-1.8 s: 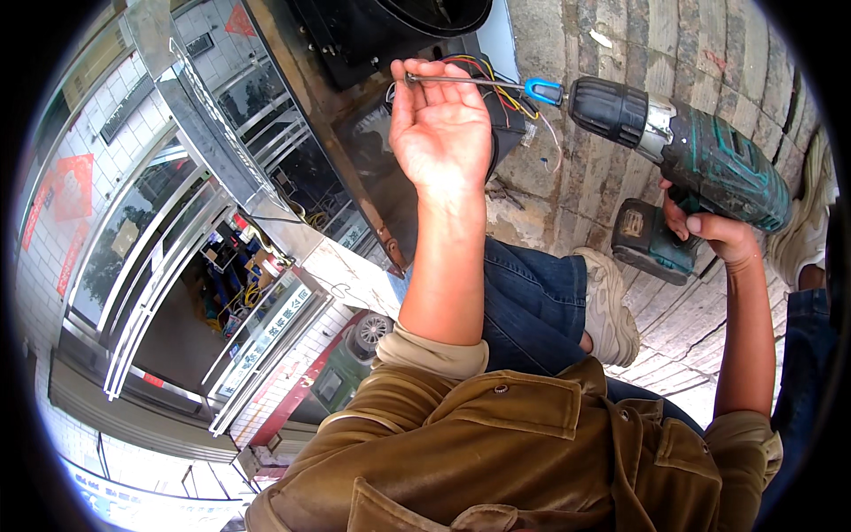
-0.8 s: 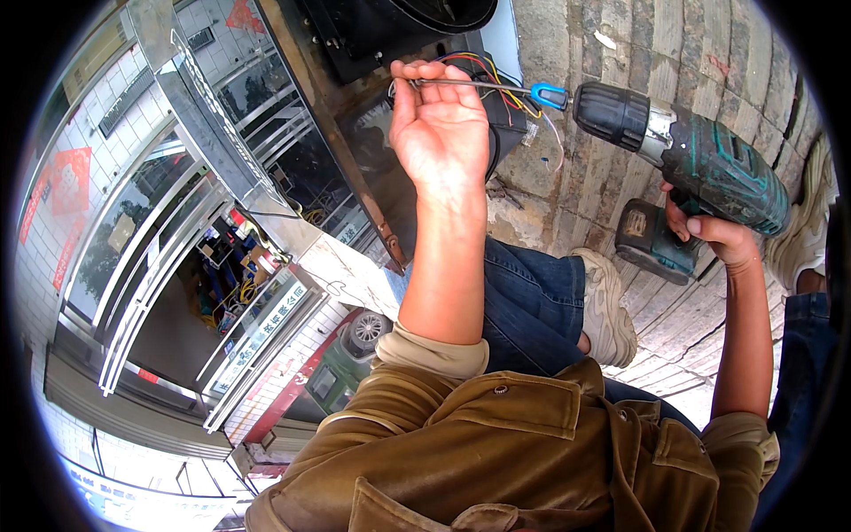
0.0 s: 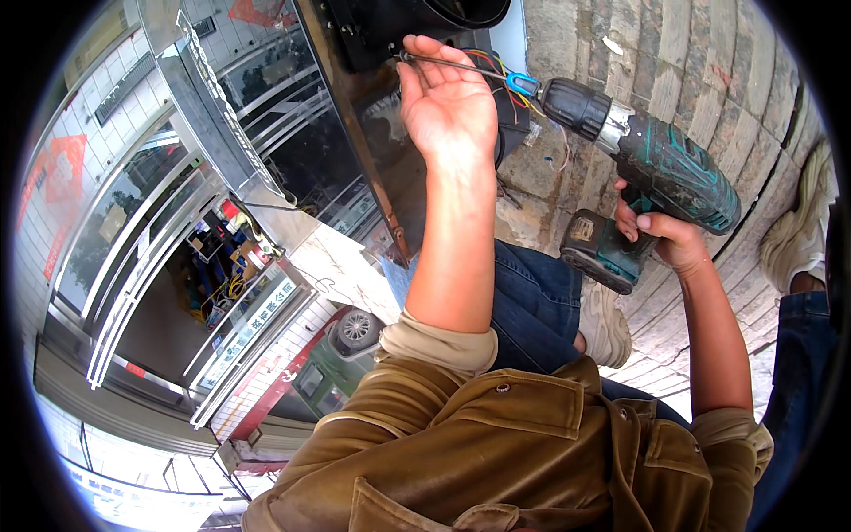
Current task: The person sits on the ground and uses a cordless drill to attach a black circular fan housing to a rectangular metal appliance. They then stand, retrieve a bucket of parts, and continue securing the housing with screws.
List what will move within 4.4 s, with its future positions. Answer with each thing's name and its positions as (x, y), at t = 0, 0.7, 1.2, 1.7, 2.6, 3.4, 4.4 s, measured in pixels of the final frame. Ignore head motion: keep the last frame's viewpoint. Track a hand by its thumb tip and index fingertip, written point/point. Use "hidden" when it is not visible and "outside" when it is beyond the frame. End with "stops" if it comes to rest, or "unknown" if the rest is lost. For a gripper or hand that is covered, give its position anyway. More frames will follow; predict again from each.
teal and black cordless drill: (665, 168) (653, 163) (660, 138) (662, 150) (649, 115) (635, 167) (651, 142)
left hand: (392, 64)/(403, 43) (395, 54)/(408, 41) (422, 255)/(383, 182) (352, 189)/(314, 113) (354, 193)/(322, 119) (341, 201)/(306, 130) (358, 204)/(335, 138)
right hand: (645, 221)/(617, 182) (625, 212)/(601, 172) (646, 198)/(619, 167) (639, 207)/(620, 175) (659, 152)/(621, 143) (614, 222)/(589, 195) (633, 200)/(605, 165)

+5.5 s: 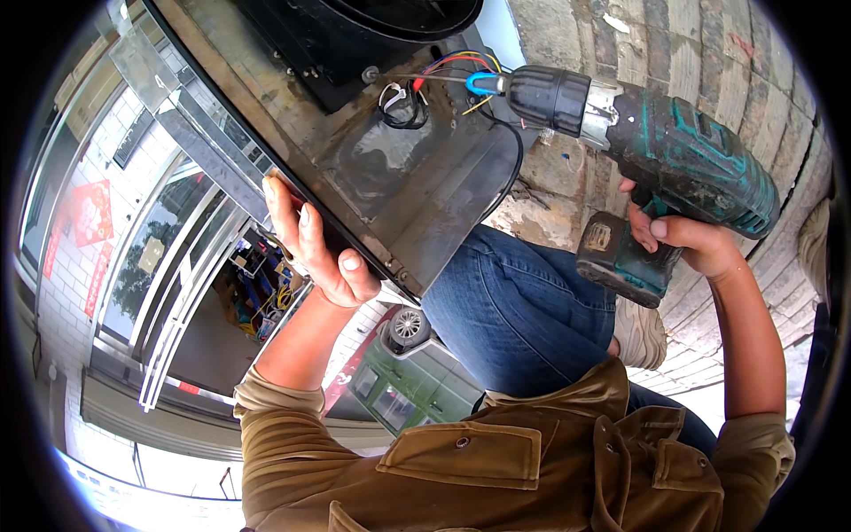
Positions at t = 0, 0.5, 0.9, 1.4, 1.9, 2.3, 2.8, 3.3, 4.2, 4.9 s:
teal and black cordless drill: (678, 160) (692, 156) (745, 82) (751, 90) (798, 121) (798, 142) (775, 144) (770, 140) (712, 133) (711, 145)
small metal screw with washer: (371, 74) (367, 78) (367, 78) (403, 85) (437, 94) (483, 53) (457, 88) (445, 92) (388, 81) (380, 83)
left hand: (352, 259)/(304, 200) (345, 252)/(300, 194) (378, 111)/(420, 91) (366, 79)/(388, 69) (444, 95)/(428, 77) (451, 78)/(462, 58) (435, 91)/(455, 80) (427, 93)/(443, 82) (375, 86)/(385, 67) (383, 83)/(389, 71)
right hand: (656, 231)/(622, 184) (673, 229)/(636, 181) (755, 163)/(716, 122) (761, 170)/(719, 120) (794, 194)/(760, 139) (790, 216)/(754, 163) (769, 220)/(731, 169) (766, 223)/(724, 171) (706, 209)/(661, 165) (700, 219)/(660, 173)

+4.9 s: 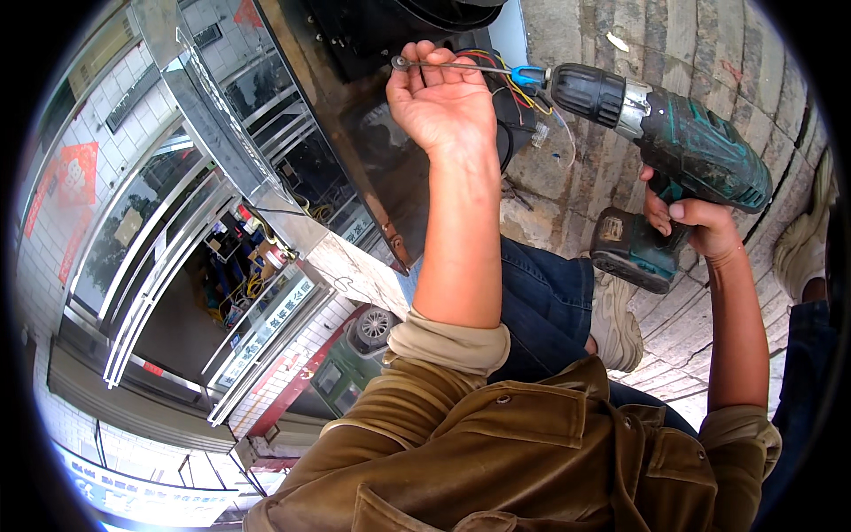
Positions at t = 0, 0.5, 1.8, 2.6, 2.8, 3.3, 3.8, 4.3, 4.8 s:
teal and black cordless drill: (691, 150) (700, 154) (683, 143) (660, 116) (652, 151) (607, 148) (614, 134) (605, 141) (569, 183)
small metal screw with washer: (399, 63) (402, 62) (395, 50) (386, 53) (387, 54) (384, 53) (386, 53) stops
left hand: (400, 64)/(409, 54) (397, 66)/(412, 57) (469, 136)/(493, 114) (341, 197)/(309, 151) (338, 199)/(310, 148) (342, 200)/(309, 149) (345, 204)/(311, 150) (350, 205)/(315, 150) (355, 202)/(322, 151)
right hand: (679, 213)/(643, 173) (685, 213)/(649, 173) (669, 198)/(632, 160) (659, 188)/(623, 151) (637, 213)/(620, 177) (616, 242)/(585, 209) (618, 236)/(600, 200) (629, 227)/(594, 197) (601, 233)/(567, 213)

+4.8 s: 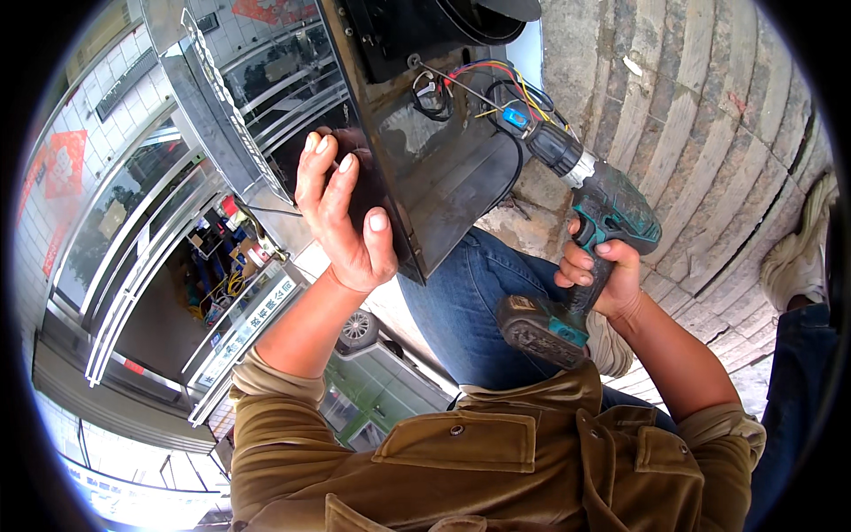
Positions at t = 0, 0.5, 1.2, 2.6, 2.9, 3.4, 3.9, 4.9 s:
teal and black cordless drill: (609, 213) (573, 270) (622, 250) hidden hidden hidden hidden hidden
left hand: (379, 211)/(349, 155) (383, 212)/(354, 156) (383, 219)/(356, 164) (411, 197)/(388, 157) (414, 185)/(378, 137) (413, 188)/(383, 133) (424, 180)/(387, 116) (408, 464)/(411, 444)
right hand: (607, 249)/(575, 228) (571, 282)/(565, 249) (598, 277)/(594, 243) unknown

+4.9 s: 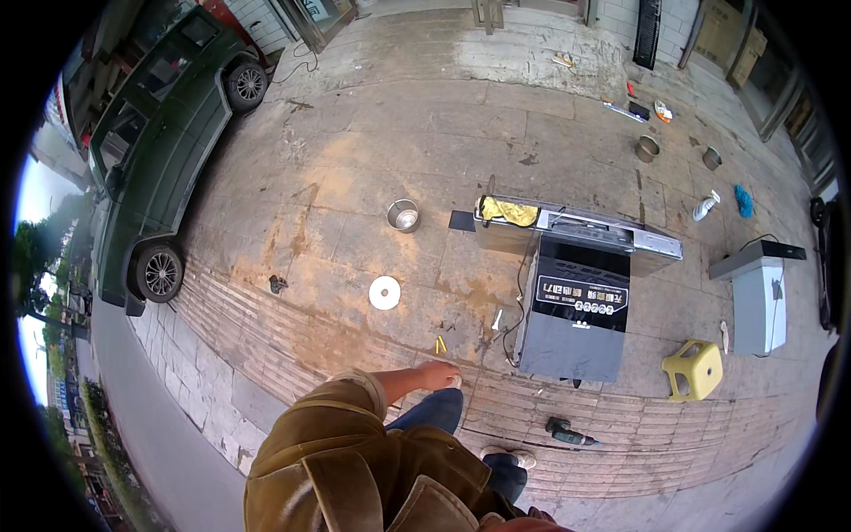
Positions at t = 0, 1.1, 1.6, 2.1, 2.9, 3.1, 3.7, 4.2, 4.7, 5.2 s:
left hand: (450, 384)/(456, 378) (300, 435)/(301, 433) (260, 264)/(263, 262) (271, 242)/(274, 246) (295, 68)/(297, 70) (311, 58)/(312, 61) (319, 58)/(320, 61) outside (333, 10)/(333, 14) outside
right hand: (541, 510)/(540, 509) (469, 331)/(471, 328) (478, 298)/(480, 301) (381, 78)/(383, 80) (443, 97)/(450, 98) (422, 51)/(422, 54) outside outside outside outside

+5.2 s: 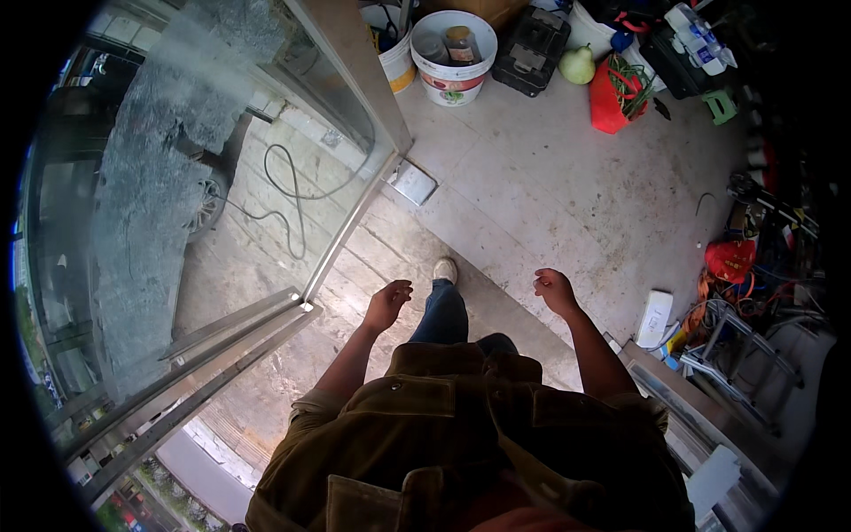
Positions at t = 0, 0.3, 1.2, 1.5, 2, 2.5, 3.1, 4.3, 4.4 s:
white plastic bucket of parts: (453, 56) (453, 56) (453, 56) (456, 66) (479, 80) (480, 79) (470, 91) (485, 78) (489, 82)
left hand: (405, 292)/(408, 285) (408, 225)/(407, 220) (438, 178)/(435, 182) (434, 175)/(432, 181) (427, 179)/(426, 184) (429, 174)/(427, 181) (412, 159)/(410, 168) (608, 295)/(604, 300) (641, 291)/(637, 296)
right hand: (535, 283)/(536, 275) (570, 210)/(567, 211) (500, 58)/(502, 72) (494, 77)/(493, 78) (504, 98)/(502, 107) (489, 102)/(488, 106) (471, 104)/(472, 108) (497, 52)/(503, 55) (494, 41)/(498, 46)

